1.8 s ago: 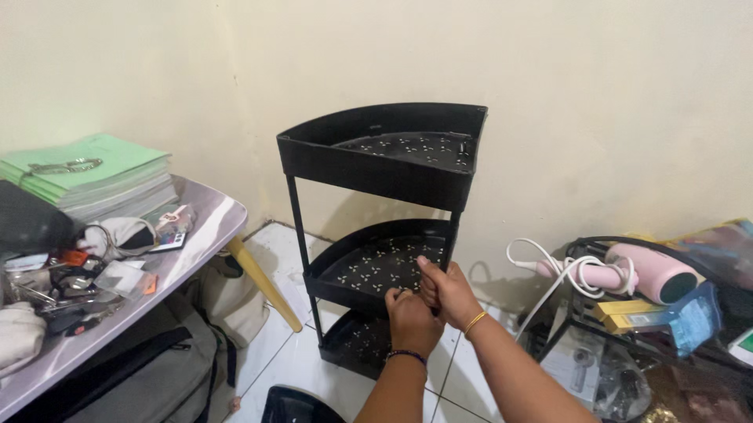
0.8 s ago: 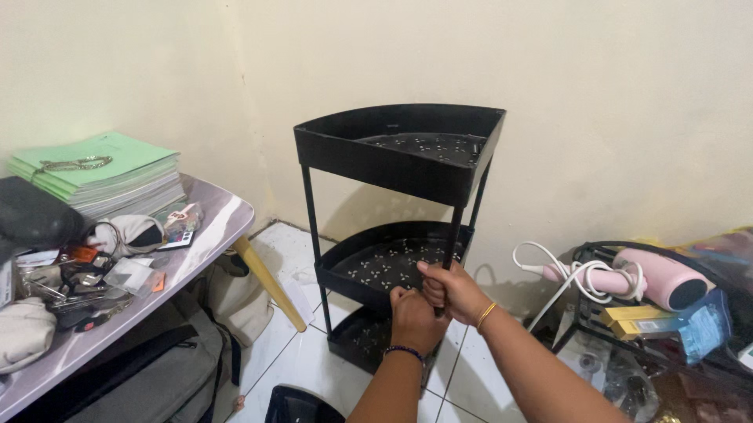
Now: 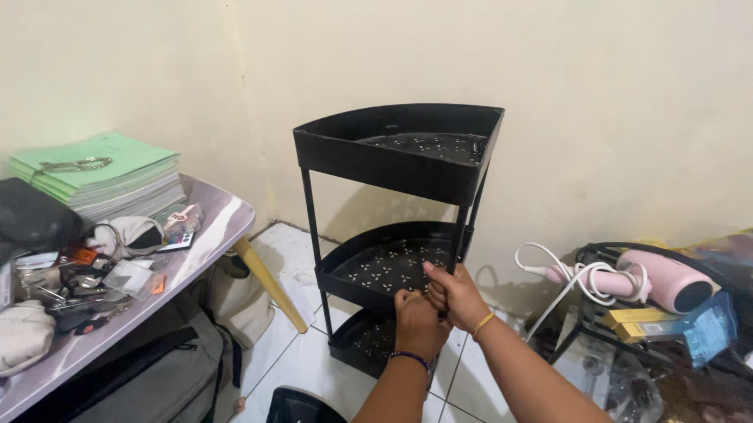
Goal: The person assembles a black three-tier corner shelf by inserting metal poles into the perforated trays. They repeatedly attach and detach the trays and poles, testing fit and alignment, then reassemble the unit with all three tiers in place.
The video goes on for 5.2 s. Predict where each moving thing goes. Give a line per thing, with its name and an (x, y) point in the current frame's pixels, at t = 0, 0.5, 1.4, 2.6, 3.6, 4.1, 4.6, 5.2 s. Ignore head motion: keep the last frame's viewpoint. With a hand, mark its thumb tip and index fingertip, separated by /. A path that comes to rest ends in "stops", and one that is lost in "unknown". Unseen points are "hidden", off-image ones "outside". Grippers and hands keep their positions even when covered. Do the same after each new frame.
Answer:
black two-tier corner shelf base: (384, 296) (392, 294) (390, 295) (390, 288) (374, 280) stops
black shelf pole: (478, 200) (492, 196) (491, 195) (480, 216) (451, 248) (452, 247) (458, 247) (450, 244)
black shelf pole: (312, 216) (319, 210) (318, 210) (337, 192) (375, 192) (385, 191) stops
black shelf pole: (456, 244) (454, 247) (453, 239) (325, 229) (307, 211) (315, 206) stops
left hand: (448, 315)/(442, 314) (446, 312)/(444, 308) (455, 311)/(447, 308) (353, 293)/(317, 276) (441, 316)/(431, 303) (438, 315)/(432, 300) (450, 319)/(437, 299) (445, 320)/(432, 291)
right hand: (428, 264)/(451, 286) (433, 268)/(433, 289) (427, 261)/(446, 286) (458, 249)/(456, 252) (422, 264)/(434, 293) (430, 255)/(428, 289) (426, 261)/(443, 288) (447, 255)/(428, 269)

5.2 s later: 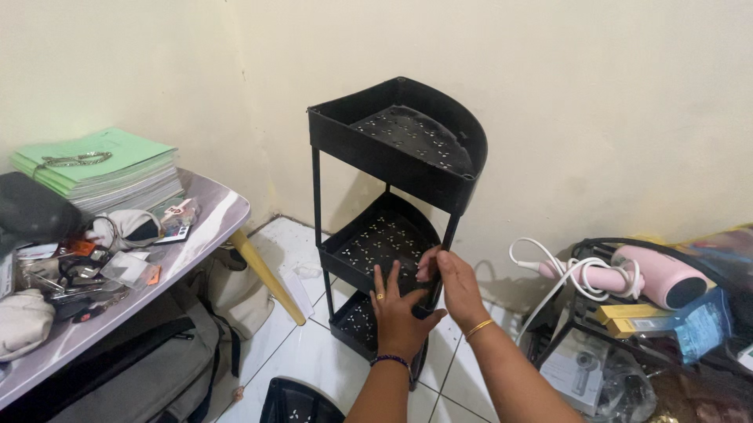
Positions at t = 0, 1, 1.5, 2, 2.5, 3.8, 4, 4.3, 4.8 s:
black perforated corner tray: (401, 142) (407, 145) (425, 142) (436, 143) (430, 145) (405, 194) (413, 201) (391, 166) (364, 154)
black two-tier corner shelf base: (374, 274) (377, 275) (400, 287) (407, 287) (406, 288) (401, 330) (402, 338) (386, 312) (356, 293)
black shelf pole: (448, 241) (455, 236) (493, 234) (499, 237) (496, 239) hidden hidden (293, 274) (261, 231)
black shelf pole: (387, 188) (389, 187) (382, 184) (387, 185) (386, 187) hidden hidden (475, 215) (473, 214)
black shelf pole: (316, 196) (320, 196) (333, 210) (339, 207) (335, 211) hidden hidden hidden (367, 211)
left hand: (443, 317)/(430, 288) (441, 321)/(432, 297) (344, 260)/(319, 249) (340, 254)/(338, 256) (339, 259)/(336, 258) (348, 267)/(348, 263) (300, 241)/(317, 241) (187, 228)/(222, 225) (430, 250)/(423, 258)
right hand: (446, 252)/(426, 266) (443, 240)/(442, 274) (467, 240)/(487, 269) (470, 243)/(490, 269) (465, 249)/(490, 270) (453, 241)/(455, 234) (458, 266)/(458, 261) (450, 272)/(450, 277) (446, 240)/(453, 240)

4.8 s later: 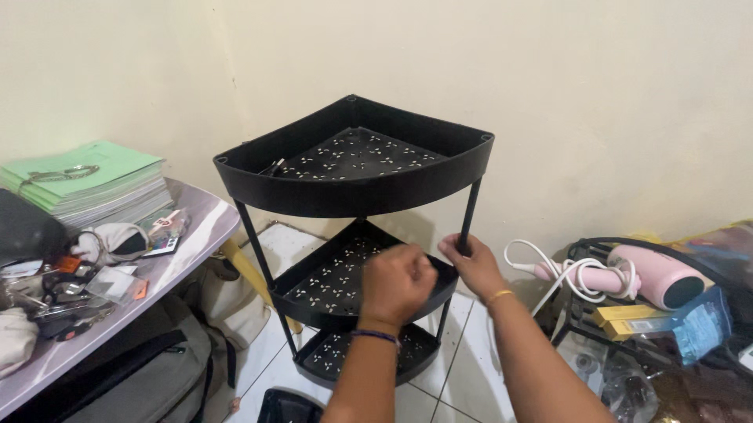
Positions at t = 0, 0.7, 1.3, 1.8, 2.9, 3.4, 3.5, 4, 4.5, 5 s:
black perforated corner tray: (355, 161) (341, 164) (356, 170) (451, 166) (418, 150) (423, 146) (414, 149) (413, 144) (415, 141) (367, 61)
black two-tier corner shelf base: (353, 303) (345, 305) (359, 318) (424, 309) (392, 296) (397, 293) (390, 296) (386, 290) (391, 284) (411, 299)
black shelf pole: (254, 244) (243, 240) (248, 246) (321, 254) (337, 257) (349, 254) (349, 256) (350, 251) (365, 253) (342, 184)
black shelf pole: (469, 217) (464, 223) (468, 246) (538, 243) (469, 208) (461, 204) (451, 206) (448, 202) (444, 201) (418, 130)
black shelf pole: (361, 219) (374, 223) hidden hidden hidden hidden (341, 200) (340, 193) (338, 181) (298, 141)
left hand: (423, 260)/(417, 267) (454, 308)/(444, 292) (284, 282)/(240, 278) (332, 305)/(324, 302) (358, 300)/(350, 298) (351, 298)/(356, 292) (335, 295)/(353, 284) (364, 296)/(351, 286) (370, 294)/(361, 288) (375, 306)/(365, 283)
right hand: (443, 245)/(451, 245) (444, 237)/(455, 268) (452, 286)/(483, 291) (304, 272)/(312, 270) (308, 271)/(335, 293) (332, 261)/(336, 286) (326, 267)/(338, 292) (325, 267)/(341, 293) (344, 266)/(348, 291) (323, 202)/(345, 233)

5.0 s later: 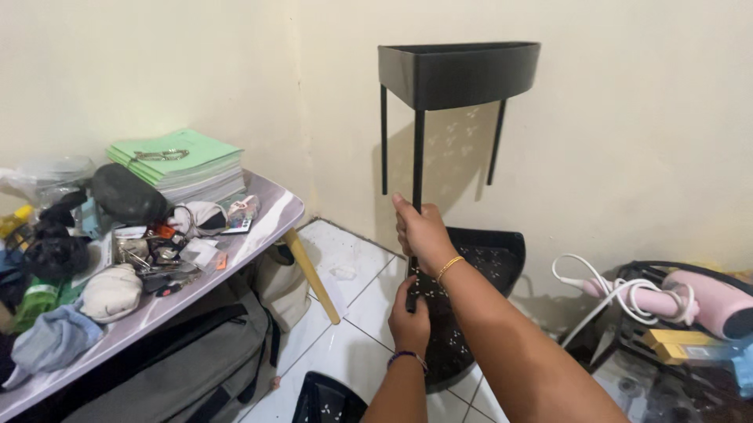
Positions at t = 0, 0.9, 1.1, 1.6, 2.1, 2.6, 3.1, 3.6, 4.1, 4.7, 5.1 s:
black perforated corner tray: (459, 74) (428, 73) (394, 86) (394, 129) (427, 96) (390, 39) (437, 78) (397, 136) (381, 124) (455, 149) (431, 170)
black two-tier corner shelf base: (471, 294) (465, 317) stops
black shelf pole: (418, 182) (465, 199) (456, 204) (465, 264) (465, 197) (444, 212) (524, 183) (509, 168) (550, 188) (579, 205) (583, 211)
black shelf pole: (497, 141) hidden hidden hidden (484, 167) (471, 106) (493, 166) (500, 188) (544, 188) (563, 157) (569, 168)
black shelf pole: (384, 139) (356, 211) (350, 235) (356, 272) (379, 236) (378, 210) (345, 206) (355, 236) (399, 205) (472, 212) (470, 219)
short black USB cable: (426, 171) (426, 171) (426, 171) (426, 171) (426, 171) (426, 171) (426, 171) (426, 171) (395, 167) (370, 164) (357, 162)
left hand: (421, 299)/(413, 277) (394, 136)/(386, 39) (378, 123)/(358, 79) (374, 174)/(354, 135) (396, 149)/(378, 110) (374, 103)/(326, 45) (366, 127)/(360, 66) (324, 146)/(316, 114) (225, 142)/(230, 122) (419, 155)/(420, 147) (359, 153)/(376, 137)
right hand: (398, 197)/(415, 227) (441, 227)/(479, 259) (431, 232)/(463, 257) (443, 197)/(442, 238) (456, 198)/(450, 231) (448, 220)/(446, 240) (515, 136)/(502, 134) (511, 140)/(502, 133) (532, 140)/(520, 158) (550, 163)/(543, 178) (558, 175)/(551, 184)

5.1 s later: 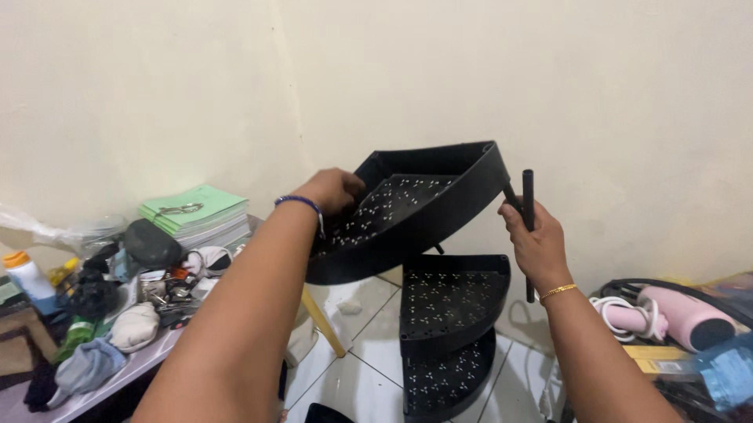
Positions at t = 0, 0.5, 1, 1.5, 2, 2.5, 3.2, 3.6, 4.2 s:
black perforated corner tray: (402, 211) (385, 219) (362, 242) (359, 196) (384, 181) (403, 165) (345, 122) (396, 199) (401, 204)
black shelf pole: (529, 235) (507, 241) (482, 243) (475, 240) (490, 261) (512, 261) (509, 262) (483, 197) (501, 236)
black shelf pole: (513, 200) (489, 204) (466, 221) (461, 206) (481, 267) (501, 266) (498, 254) (474, 192) (495, 214)
black shelf pole: (439, 249) (412, 257) (401, 255) (387, 253) (421, 252) (439, 240) (396, 192) (479, 292) (502, 260)
short black USB cable: (351, 208) (303, 228) (164, 266) hidden hidden hidden hidden hidden hidden
left hand: (348, 201)/(363, 186) (310, 202)/(315, 194) (157, 261)/(170, 252) (373, 234)/(352, 169) (376, 207)/(369, 159) (387, 189)/(388, 139) (342, 155)/(326, 101) (362, 239)/(371, 195) (312, 224)/(303, 190)
right hand: (503, 207)/(503, 214) (482, 213)/(482, 221) (458, 228)/(462, 232) (452, 212)/(453, 220) (463, 207)/(465, 231) (483, 197)/(481, 224) (487, 211)/(468, 222) (462, 203)/(457, 199) (482, 203)/(488, 208)

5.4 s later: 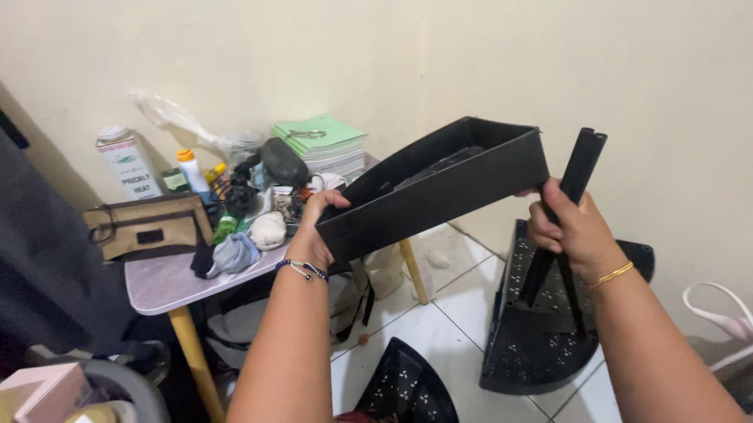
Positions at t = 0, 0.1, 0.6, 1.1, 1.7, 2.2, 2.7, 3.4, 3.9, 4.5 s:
black perforated corner tray: (435, 188) (429, 190) (405, 190) (418, 205) (433, 210) (416, 195) (411, 210) (434, 229) (433, 251) (431, 318)
black shelf pole: (569, 211) (556, 221) (515, 212) (539, 241) (544, 253) (562, 289) hidden hidden hidden hidden
black shelf pole: (559, 211) (546, 221) (510, 206) (529, 236) (542, 247) (560, 289) hidden hidden hidden hidden
black shelf pole: (565, 264) (563, 268) (509, 263) (538, 281) (541, 292) (552, 328) hidden hidden hidden hidden
black perforated corner tray: (406, 388) (406, 388) (406, 388) (406, 388) (406, 388) (406, 388) (404, 400) (437, 366) (441, 345) hidden
left hand: (342, 200)/(344, 201) (335, 201)/(336, 203) (321, 207)/(329, 208) (332, 211)/(346, 216) (350, 218)/(365, 223) (344, 220)/(358, 221) (354, 236)/(359, 227) (375, 249)/(378, 212) (377, 259)/(387, 222) (371, 272)/(404, 255)
right hand: (552, 184)/(528, 202) (553, 179)/(513, 202) (493, 197)/(500, 199) (533, 205)/(511, 226) (521, 221)/(516, 233) (544, 239)/(529, 255) outside (484, 388)/(493, 390) (500, 363)/(506, 375) (512, 256)/(526, 239)

